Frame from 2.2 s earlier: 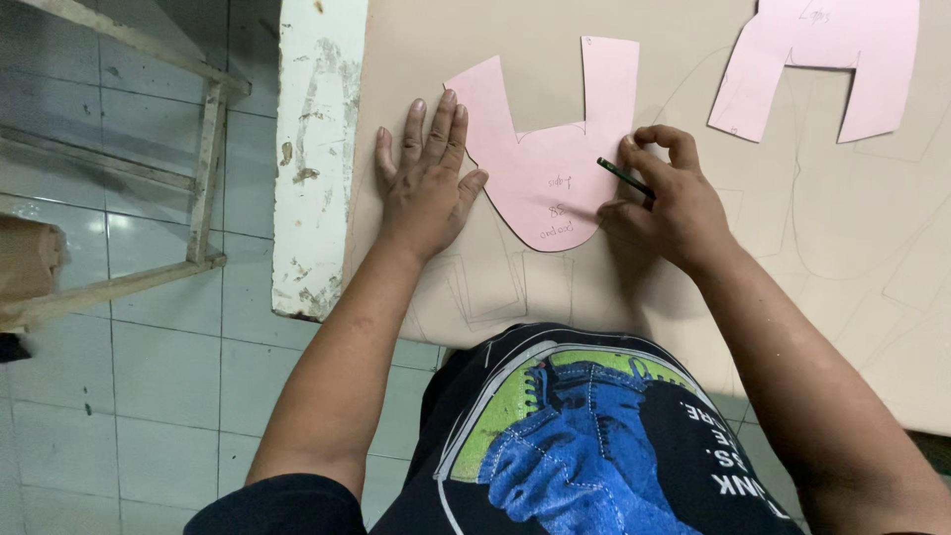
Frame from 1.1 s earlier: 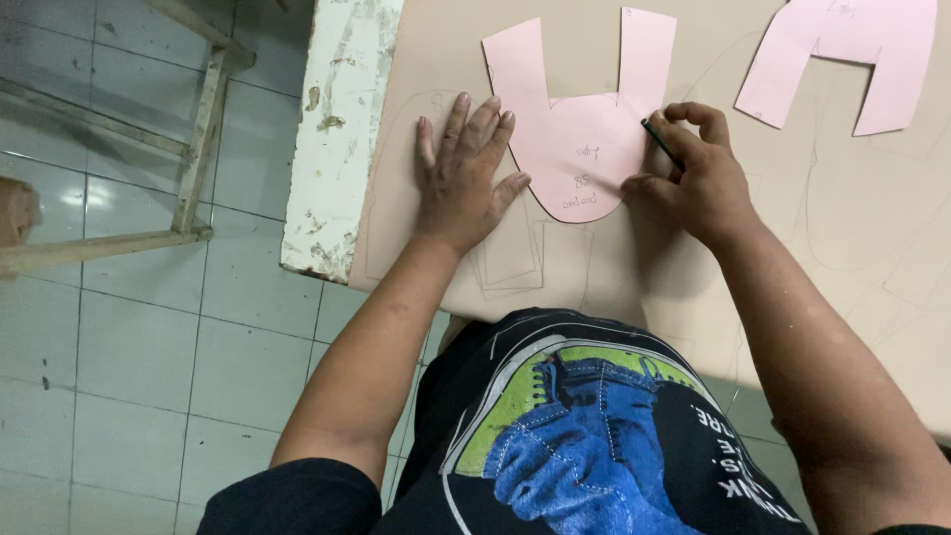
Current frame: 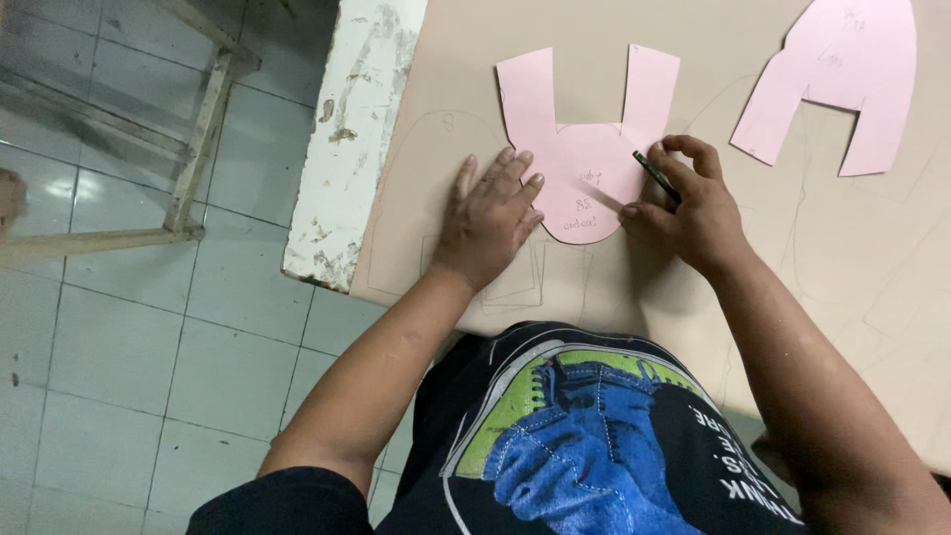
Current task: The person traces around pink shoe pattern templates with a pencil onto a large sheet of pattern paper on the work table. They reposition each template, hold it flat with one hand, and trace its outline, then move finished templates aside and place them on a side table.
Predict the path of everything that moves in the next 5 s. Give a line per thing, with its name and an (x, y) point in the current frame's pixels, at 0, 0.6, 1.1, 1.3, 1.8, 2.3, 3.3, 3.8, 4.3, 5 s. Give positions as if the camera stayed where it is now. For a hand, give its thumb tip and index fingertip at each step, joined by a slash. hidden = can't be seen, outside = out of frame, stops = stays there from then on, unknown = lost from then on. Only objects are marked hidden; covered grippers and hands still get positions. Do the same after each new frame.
dark green pencil: (660, 178) (661, 177) (582, 137) (565, 152) (523, 88) (532, 25) (637, 110) (687, 21) (699, 33) (737, 55)
left hand: (541, 217)/(541, 180) (543, 221)/(540, 203) (582, 218)/(553, 181) (579, 227)/(568, 198) (564, 198)/(568, 171) (555, 190)/(556, 123) (567, 167)/(542, 112) (572, 186)/(605, 134) (573, 180)/(603, 134) (554, 181)/(597, 133)
right hand: (628, 213)/(653, 155) (632, 215)/(656, 152) (562, 144)/(562, 143) (547, 167)/(549, 162) (504, 101)/(517, 99) (500, 31)/(508, 33) (613, 111)/(617, 117) (661, 24)/(665, 29) (671, 28)/(674, 33) (714, 46)/(714, 52)

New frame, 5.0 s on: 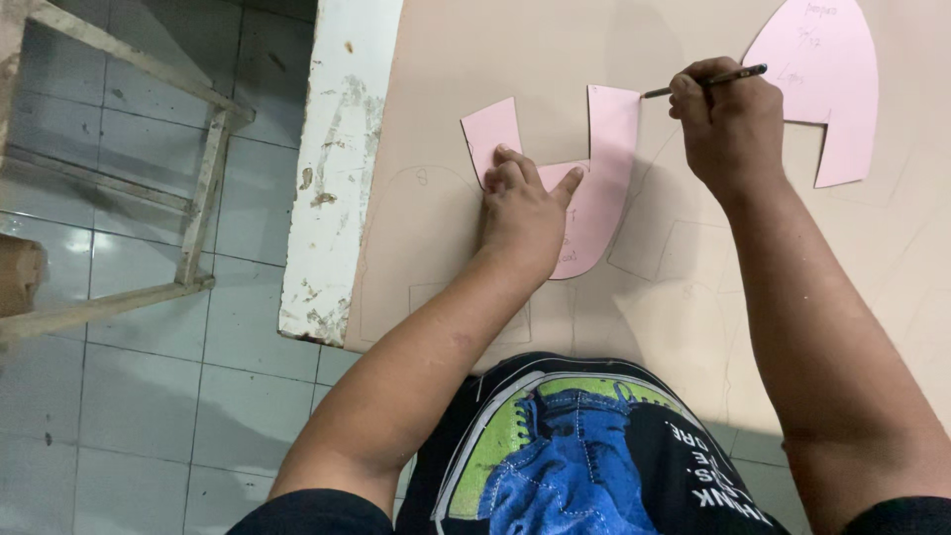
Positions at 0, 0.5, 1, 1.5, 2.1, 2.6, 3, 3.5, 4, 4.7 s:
pink U-shaped shoe template with shorter toe: (565, 204) (561, 206) (561, 199) (532, 205) (473, 161) (459, 167) (460, 173) (457, 175) (451, 167) (443, 166)
dark green pencil: (704, 82) (638, 293) (538, 242) (616, 258) (612, 308) (611, 317) (614, 320) (613, 322) (611, 317) (596, 311)
left hand: (541, 214)/(578, 164) (540, 258)/(517, 167) (491, 168)/(507, 164) (474, 194)/(476, 171) (429, 155)/(415, 63) (414, 164)/(382, 63) (408, 172)/(377, 85) (406, 170)/(378, 79) (400, 164)/(369, 72) (392, 164)/(362, 76)
right hand: (680, 76)/(682, 80) (619, 290)/(624, 283) (515, 245)/(524, 235) (602, 269)/(604, 257) (610, 299)/(625, 282) (607, 314)/(621, 293) (611, 324)/(623, 304) (608, 323)/(620, 305) (607, 316)/(618, 300) (594, 310)/(604, 293)

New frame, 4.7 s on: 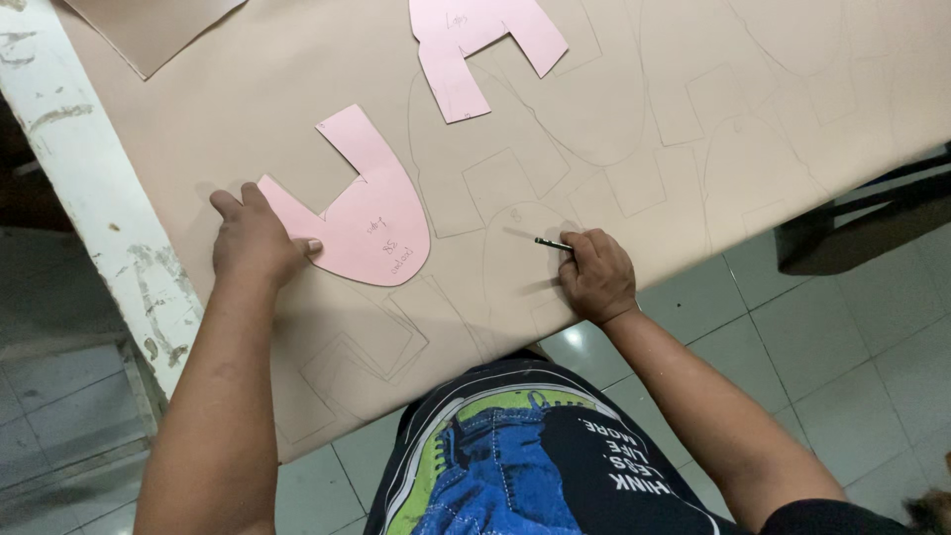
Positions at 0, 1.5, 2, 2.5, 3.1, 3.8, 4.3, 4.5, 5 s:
pink U-shaped shoe template with shorter toe: (364, 224) (390, 232) (392, 239) (358, 365) (539, 355) (697, 409) (653, 338) (612, 303) (490, 264)
dark green pencil: (566, 248) (643, 122) (646, 117) (571, 135) (592, 308) (673, 315) (729, 321) (689, 270) (862, 86)
left hand: (320, 250)/(248, 197) (342, 253)/(266, 190) (302, 263)/(264, 245) (251, 431)/(243, 419) (419, 393)/(398, 371) (372, 343)/(363, 313) (472, 313)/(433, 279) (545, 307)/(529, 282) (446, 305)/(438, 289)
right hand: (564, 249)/(560, 229) (629, 120)/(653, 80) (629, 111)/(654, 73) (570, 144)/(570, 110) (569, 337)/(581, 340) (720, 444)/(716, 437) (698, 339)/(689, 335) (658, 293)/(650, 294) (846, 93)/(885, 58)

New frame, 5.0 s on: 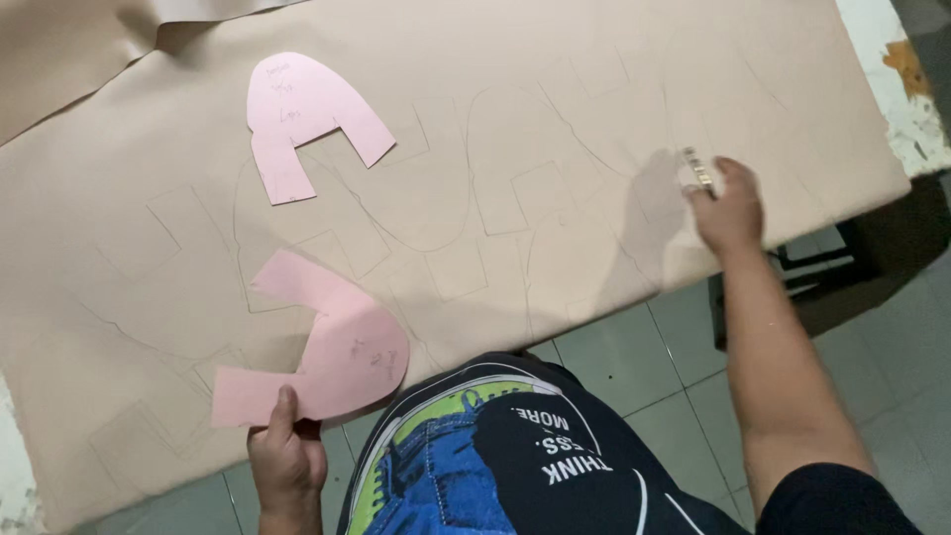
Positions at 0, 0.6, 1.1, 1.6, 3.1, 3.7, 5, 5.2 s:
pink U-shaped shoe template with shorter toe: (345, 346) (422, 367) (392, 362) (393, 336) (361, 329) (367, 337) (372, 352) (375, 350)
dark green pencil: (701, 175) (655, 113) (449, 227) (455, 209) (623, 209) (567, 162) (544, 113) (501, 203)
left hand: (282, 391)/(285, 373) (385, 429)/(377, 413) (385, 424)/(386, 406) (384, 388)/(392, 378) (327, 356)/(319, 342) (329, 363)/(318, 347) (332, 382)/(322, 370) (333, 380)/(324, 365)
right hand: (687, 182)/(719, 151) (650, 122)/(660, 104) (455, 234)/(440, 206) (456, 223)/(444, 200) (606, 197)/(600, 208) (533, 172)/(535, 162) (506, 135)/(508, 132) (474, 228)/(470, 222)

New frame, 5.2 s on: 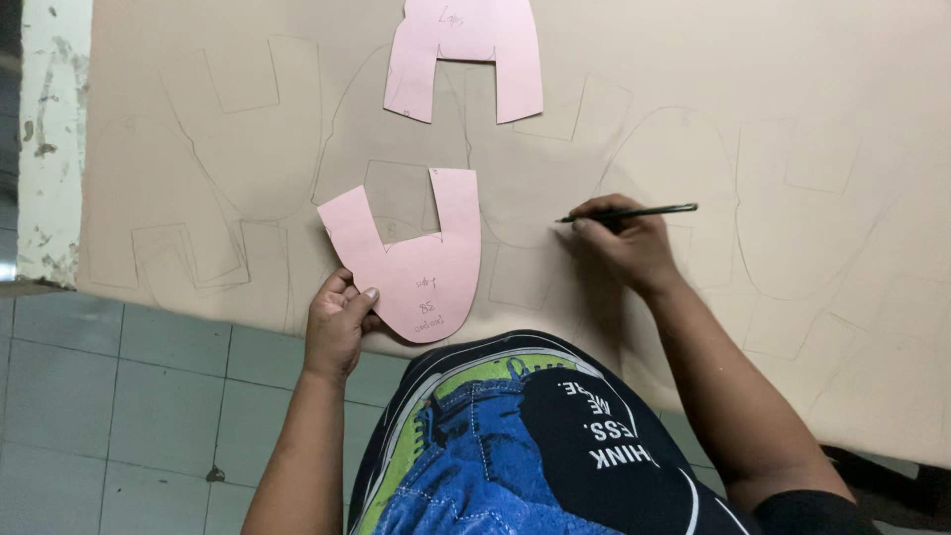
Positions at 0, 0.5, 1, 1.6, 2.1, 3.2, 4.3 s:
pink U-shaped shoe template with shorter toe: (422, 279) (428, 276) (414, 278) (385, 278) (372, 269) (478, 331) (441, 331)
dark green pencil: (627, 213) (601, 233) (680, 209) (837, 337) (829, 325) outside outside
left hand: (372, 288)/(371, 267) (377, 288)/(373, 267) (368, 288)/(365, 268) (339, 290)/(337, 267) (326, 282)/(324, 262) (443, 352)/(435, 329) (410, 353)/(401, 335)
right hand: (583, 223)/(582, 212) (557, 245)/(555, 234) (627, 206)/(627, 200) (782, 295)/(792, 292) (767, 290)/(777, 289) (906, 159)/(917, 151) (932, 325)/(946, 326)

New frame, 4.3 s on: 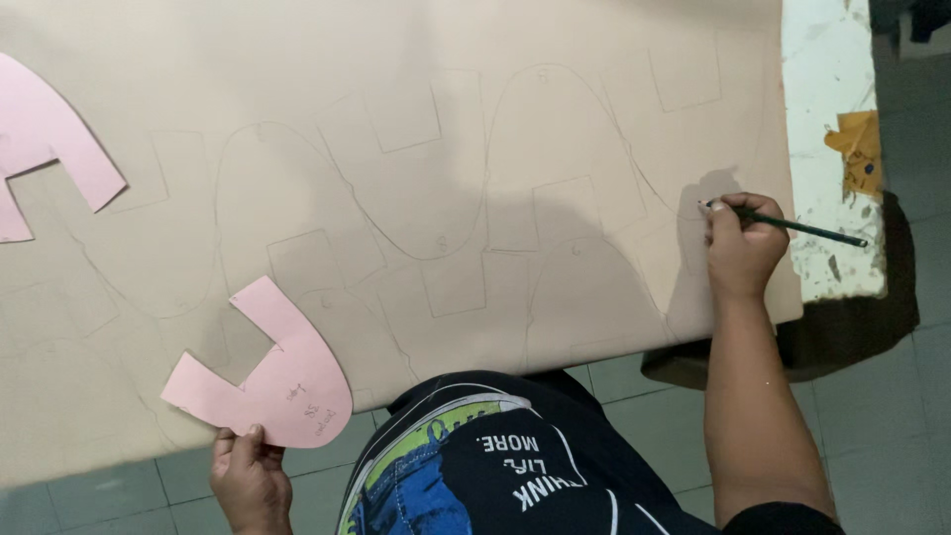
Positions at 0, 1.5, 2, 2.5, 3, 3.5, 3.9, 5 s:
pink U-shaped shoe template with shorter toe: (287, 391) (231, 460) (151, 488) (100, 462) (70, 434) (79, 425) (69, 429) (65, 421)
pink U-shaped shoe template with longer toe: (22, 126) (22, 126) (22, 126) (22, 126) (182, 60) (239, 50) stops
dark green pencil: (783, 224) (381, 211) (177, 208) (168, 85) (198, 121) (199, 140) (190, 146) (156, 304)
left hand: (252, 427)/(242, 412) (201, 514)/(192, 497) outside/(113, 523) (57, 512)/(60, 494) (23, 478)/(24, 459) (35, 463)/(39, 447) (25, 463)/(27, 449) (21, 456)/(25, 442)
right hand: (719, 201)/(730, 198) (338, 230)/(333, 216) (142, 217)/(141, 227) (125, 83)/(118, 79) (199, 126)/(207, 117) (167, 144)/(171, 142) (155, 144)/(158, 144) (133, 317)/(128, 311)

